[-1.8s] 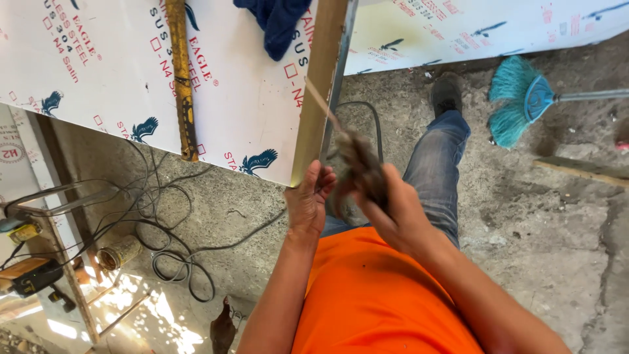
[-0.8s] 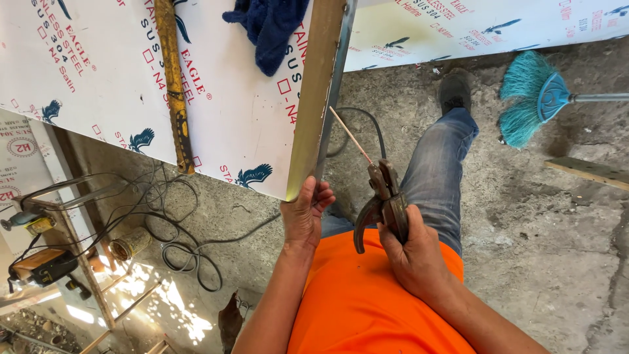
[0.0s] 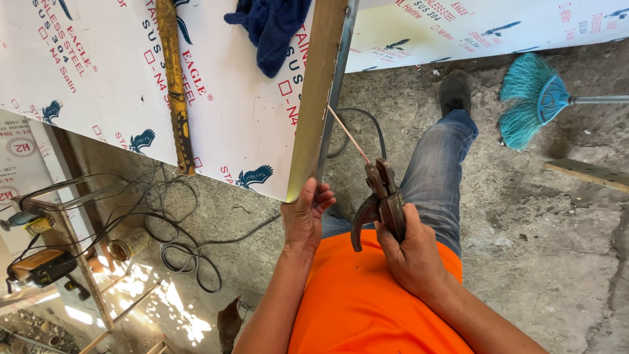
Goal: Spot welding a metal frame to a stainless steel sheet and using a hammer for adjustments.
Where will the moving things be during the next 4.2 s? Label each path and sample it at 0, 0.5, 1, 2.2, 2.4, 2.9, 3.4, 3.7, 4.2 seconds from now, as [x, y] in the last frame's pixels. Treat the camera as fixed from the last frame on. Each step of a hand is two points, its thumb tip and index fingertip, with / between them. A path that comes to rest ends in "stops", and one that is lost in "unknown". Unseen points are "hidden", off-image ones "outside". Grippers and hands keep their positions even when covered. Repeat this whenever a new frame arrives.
welding electrode holder with rod: [385, 200] [386, 201] [388, 205] [370, 203] [446, 208] [460, 199] [462, 189] [460, 190] [455, 190]
dark blue cloth: [270, 29] [270, 29] [270, 29] [270, 29] [270, 29] [313, 56] [320, 31] [321, 38] [324, 45]
stainless steel sheet with metal frame: [187, 88] [186, 90] [184, 91] [185, 102] [185, 81] stops
left hand: [310, 182]/[313, 178] [311, 185]/[316, 184] [309, 181]/[312, 180] [310, 188]/[308, 190] [297, 153]/[289, 159] [337, 104]/[318, 99] [347, 68]/[326, 70] [334, 69]/[314, 73] [322, 76]/[304, 77]
right hand: [380, 224]/[391, 219] [381, 228]/[389, 222] [379, 226]/[389, 221] [366, 226]/[378, 219] [413, 231]/[422, 230] [429, 216]/[436, 217] [430, 209]/[437, 211] [429, 209]/[435, 210] [425, 209]/[432, 212]

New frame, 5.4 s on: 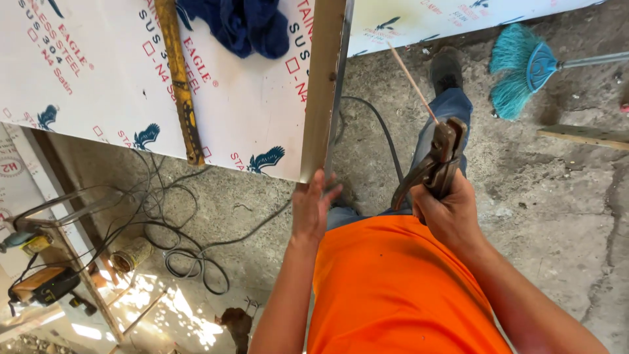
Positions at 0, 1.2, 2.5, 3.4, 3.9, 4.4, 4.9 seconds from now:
welding electrode holder with rod: [441, 159] [366, 138] [286, 162] [276, 172] [272, 124] [286, 105] [280, 97]
stainless steel sheet with metal frame: [182, 81] [187, 88] [197, 81] [173, 90] [153, 52] [142, 50] [163, 49]
left hand: [318, 172]/[319, 170] [312, 173]/[321, 158] [341, 178]/[333, 169] [338, 178]/[333, 176] [342, 131]/[336, 124] [354, 113]/[350, 112] [353, 109]/[350, 116]
right hand: [415, 186]/[424, 184] [353, 168]/[355, 154] [327, 120]/[322, 119] [323, 151]/[345, 125] [326, 97]/[333, 83] [338, 76]/[344, 61] [335, 69]/[339, 59]

